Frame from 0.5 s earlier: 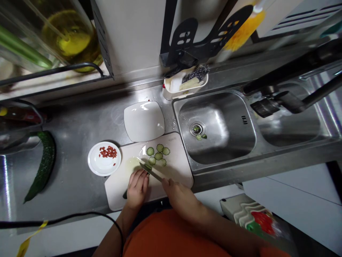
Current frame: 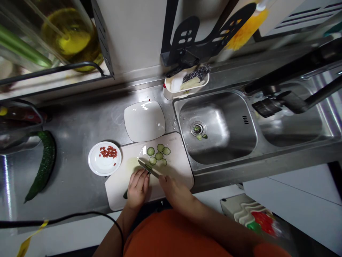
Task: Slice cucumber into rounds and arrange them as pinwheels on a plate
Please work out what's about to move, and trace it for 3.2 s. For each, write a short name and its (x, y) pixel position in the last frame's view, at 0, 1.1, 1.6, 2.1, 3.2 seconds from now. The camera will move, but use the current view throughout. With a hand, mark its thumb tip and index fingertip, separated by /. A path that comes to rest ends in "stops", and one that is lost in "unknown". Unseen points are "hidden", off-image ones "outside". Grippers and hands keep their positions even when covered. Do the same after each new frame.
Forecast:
kitchen knife: (152, 171) (158, 173) (162, 181) (162, 181) (158, 178)
right hand: (169, 182)/(163, 182) (177, 188)/(168, 184) (182, 196)/(173, 193) (182, 196)/(173, 193) (175, 190)/(167, 188)

